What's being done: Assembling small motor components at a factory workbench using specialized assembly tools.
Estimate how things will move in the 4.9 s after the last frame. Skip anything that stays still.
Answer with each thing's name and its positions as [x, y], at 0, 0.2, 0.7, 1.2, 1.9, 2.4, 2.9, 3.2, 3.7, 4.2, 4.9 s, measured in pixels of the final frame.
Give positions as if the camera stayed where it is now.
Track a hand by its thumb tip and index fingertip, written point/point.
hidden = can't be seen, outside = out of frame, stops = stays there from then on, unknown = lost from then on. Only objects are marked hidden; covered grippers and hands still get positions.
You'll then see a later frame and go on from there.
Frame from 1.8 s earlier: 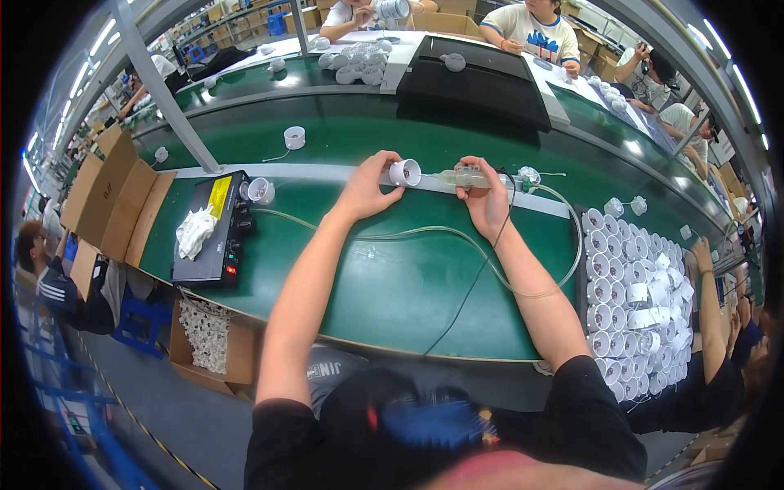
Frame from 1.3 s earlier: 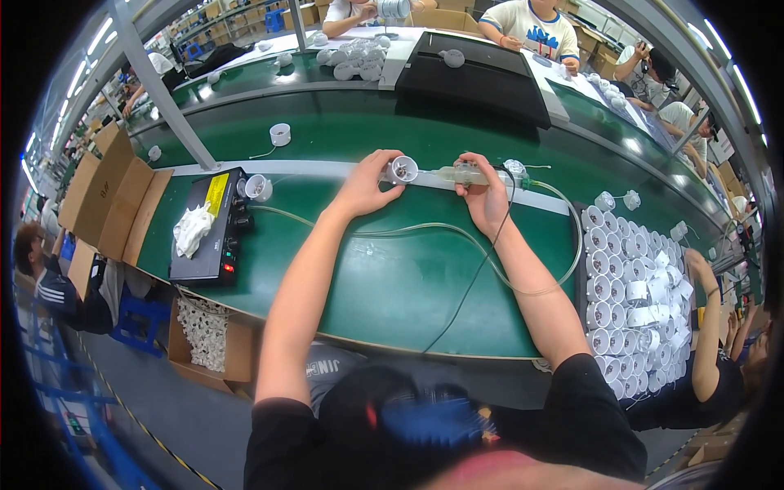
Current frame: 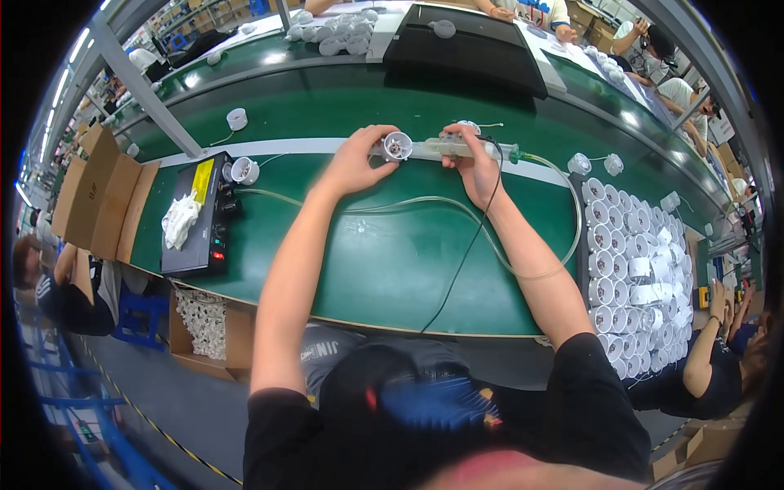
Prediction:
white round motor housing: [397, 147] [399, 148] [398, 150] [369, 127] [276, 126] stops
white round motor housing: [467, 130] [467, 130] [467, 130] [467, 130] [404, 125] [377, 118] [373, 126] [387, 137] [396, 147] [396, 149] [352, 126]
left hand: [393, 164]/[395, 134] [394, 163]/[396, 133] [393, 166]/[395, 132] [364, 140]/[361, 113] [386, 157]/[403, 128] [382, 145]/[376, 112] [375, 140]/[362, 122] [384, 153]/[378, 134] [398, 159]/[394, 128] [397, 162]/[397, 129] [360, 129]/[358, 105]
right hand: [465, 128]/[445, 130] [459, 130]/[440, 134] [449, 134]/[435, 137] [466, 125]/[441, 130] [468, 130]/[444, 136] [468, 127]/[445, 133] [469, 128]/[447, 134] [471, 126]/[447, 132] [459, 128]/[440, 131] [451, 132]/[435, 135] [492, 120]/[459, 115]

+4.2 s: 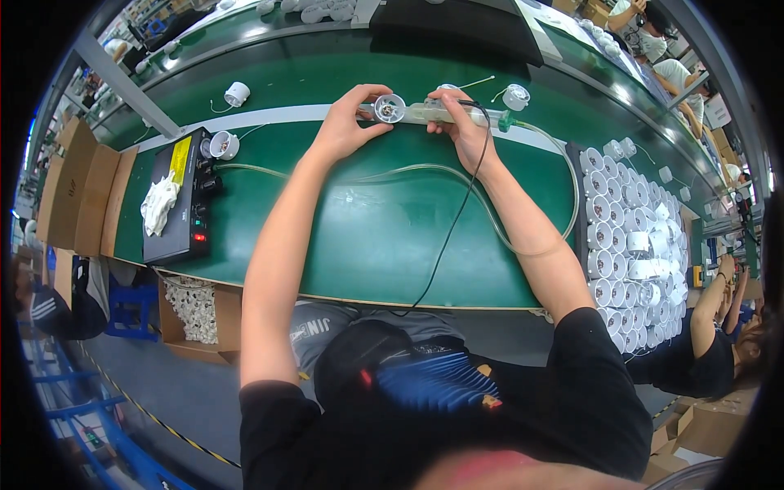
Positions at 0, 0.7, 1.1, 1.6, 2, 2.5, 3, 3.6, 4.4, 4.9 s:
clear glue dispensing syringe with hose: [443, 114] [465, 106] [464, 110] [459, 113] [460, 112] [459, 113] [457, 112] [452, 110] stops
white round motor housing: [390, 109] [339, 83] [236, 86] stops
white round motor housing: [448, 91] [448, 91] [403, 91] [380, 92] [373, 85] [366, 91] [351, 91] [386, 118] [384, 121] [398, 66]
white round motor housing: [516, 97] [516, 97] [516, 97] [516, 97] [516, 97] [516, 97] [516, 97] [516, 97] [516, 97] [396, 70]
left hand: [387, 126]/[386, 92] [347, 92]/[345, 67] [390, 121]/[393, 89] [371, 107]/[360, 74] [368, 108]/[363, 73] [369, 108]/[363, 76] [361, 99]/[347, 71] [384, 125]/[394, 90] [382, 125]/[388, 91] [352, 90]/[354, 59]
right hand: [446, 94]/[428, 97] [489, 84]/[454, 78] [488, 83]/[447, 79] [477, 85]/[437, 90] [476, 84]/[438, 92] [474, 85]/[438, 94] [470, 84]/[435, 94] [470, 83]/[439, 88] [454, 88]/[431, 96] [461, 87]/[434, 94]

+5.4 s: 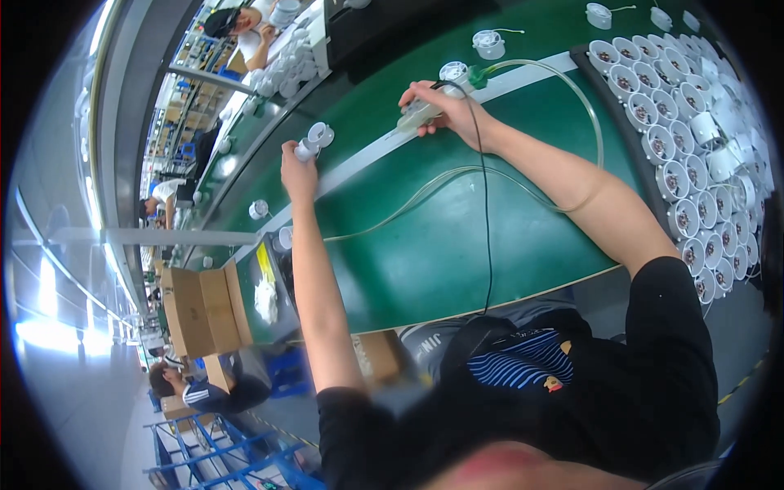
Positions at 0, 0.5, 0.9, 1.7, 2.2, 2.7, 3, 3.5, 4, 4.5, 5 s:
clear glue dispensing syringe with hose: [429, 107] [429, 114] [424, 129] [434, 110] [441, 99] [437, 105] [435, 103] [442, 90] [442, 92] [442, 93] [449, 76]
white round motor housing: [305, 149] [371, 162] [362, 168] [277, 173] stops
white round motor housing: [454, 75] [454, 75] [454, 75] [454, 75] [366, 136] [370, 136] [370, 132] [251, 199] stops
white round motor housing: [489, 45] [489, 45] [489, 45] [489, 45] [489, 45] [489, 45] [489, 45] [361, 122] [374, 131] [378, 130] [251, 189]
left hand: [314, 154]/[293, 140] [389, 168]/[363, 145] [397, 172]/[374, 147] [385, 132]/[366, 101] [395, 130]/[376, 115] [405, 136]/[379, 132] [396, 133]/[374, 119] [388, 124]/[365, 105] [410, 134]/[382, 109] [412, 137]/[383, 113] [411, 97]/[407, 73]
right hand: [414, 87]/[406, 108] [412, 96]/[401, 111] [402, 130]/[396, 135] [425, 91]/[409, 103] [431, 82]/[414, 90] [418, 95]/[410, 100] [417, 94]/[410, 97] [433, 74]/[416, 81] [428, 81]/[417, 88] [423, 86]/[417, 92] [448, 53]/[424, 63]

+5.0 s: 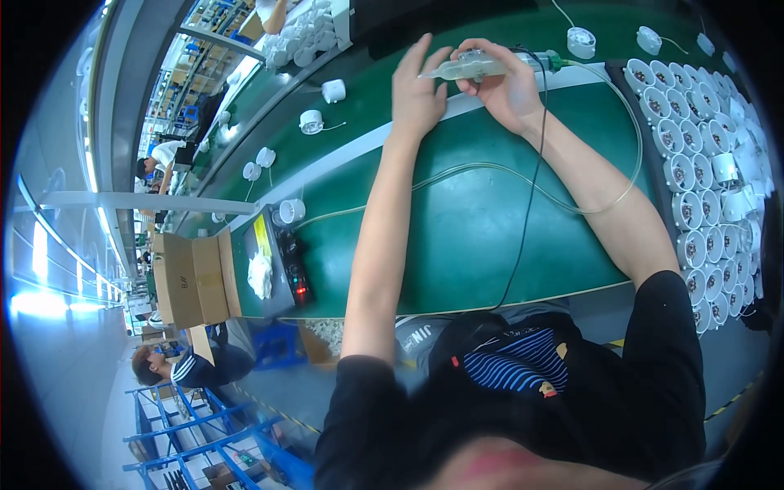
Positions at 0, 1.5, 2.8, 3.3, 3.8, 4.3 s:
clear glue dispensing syringe with hose: [485, 66] [498, 62] [508, 52] [502, 57] [500, 59] [524, 49]
white round motor housing: hidden [442, 77] [363, 88] stops
white round motor housing: [581, 43] [581, 43] [427, 73] [423, 76] [431, 76] [374, 77]
left hand: [438, 81]/[438, 55] [455, 95]/[438, 65] [448, 81]/[430, 53] [452, 83]/[436, 68] [459, 88]/[439, 74] [436, 77]/[421, 57]
right hand: [488, 42]/[461, 48] [475, 55]/[470, 57] [509, 26]/[490, 32] [506, 35]/[482, 42] [485, 46]/[472, 51] [525, 25]/[504, 27]

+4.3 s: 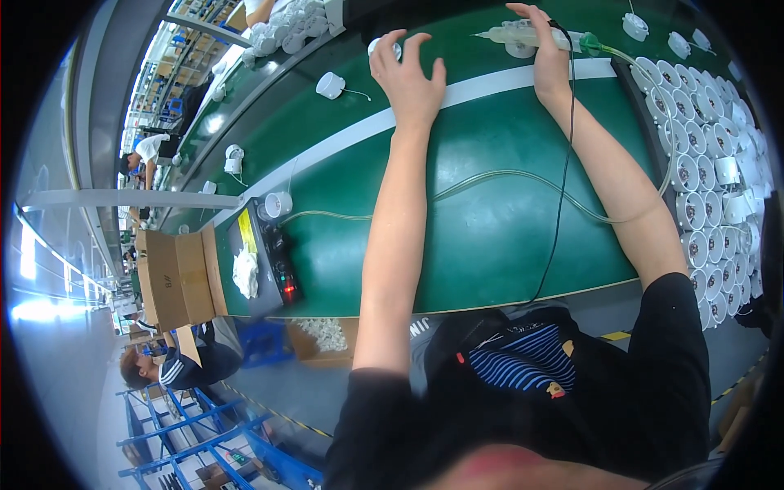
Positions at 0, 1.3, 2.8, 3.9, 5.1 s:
clear glue dispensing syringe with hose: [529, 37] [508, 44] [554, 20] [500, 43] [550, 20]
white round motor housing: [383, 50] [224, 179] stops
white round motor housing: [519, 44] [440, 53] [242, 180] stops
white round motor housing: [635, 26] [635, 26] [468, 64] [442, 62] hidden
left hand: [435, 62]/[420, 40] [457, 70]/[431, 40] [475, 82]/[457, 40] [457, 70]/[431, 55] [438, 54]/[419, 29]
right hand: [533, 13]/[510, 13] [496, 24]/[479, 32] [568, 2]/outside [485, 27]/[471, 33] outside

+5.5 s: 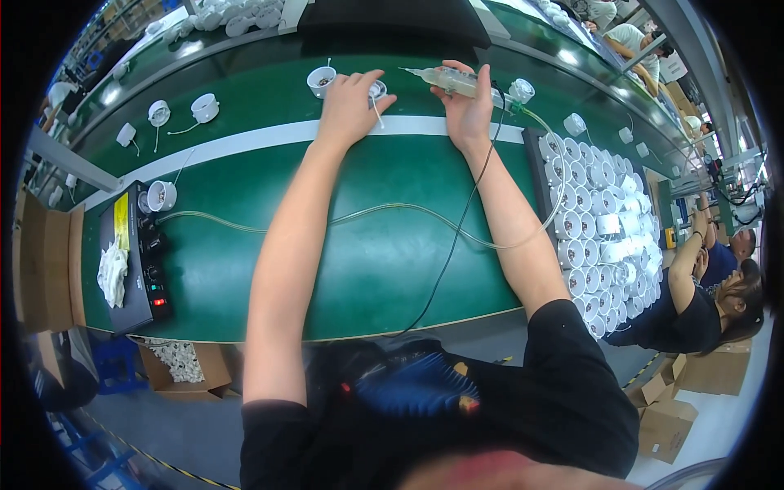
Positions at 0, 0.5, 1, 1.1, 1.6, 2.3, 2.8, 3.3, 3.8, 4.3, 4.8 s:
clear glue dispensing syringe with hose: [461, 83] [460, 83] [442, 89] [440, 88] [443, 90] [482, 81] [464, 84] [451, 85] [443, 89] [480, 87] [459, 82]
white round motor housing: [375, 91] [376, 82] [378, 88] [379, 88] [380, 93] [312, 91] stops
white round motor housing: [521, 91] [521, 91] [521, 91] [521, 91] [521, 91] [521, 91] [370, 91] [377, 85] [379, 88] [346, 84] [320, 83]
white round motor housing: [573, 124] [573, 124] [573, 124] [573, 124] [573, 124] [573, 124] [573, 124] [573, 124] [573, 124] [573, 124] [384, 92]
left hand: [389, 100]/[379, 72] [380, 96]/[372, 65] [379, 101]/[380, 69] [379, 102]/[380, 70] [381, 104]/[382, 73] [391, 100]/[385, 68] [381, 99]/[365, 75] [386, 100]/[374, 67] [384, 104]/[377, 69] [368, 84]/[359, 50] [395, 101]/[386, 70]
right hand: [491, 67]/[448, 60] [474, 64]/[444, 61] [443, 71]/[425, 71] [438, 72]/[422, 73] [436, 73]/[424, 74] [506, 68]/[473, 60] [487, 65]/[453, 65] [464, 66]/[438, 67] [442, 70]/[427, 72] [500, 71]/[480, 60] [484, 65]/[449, 61]

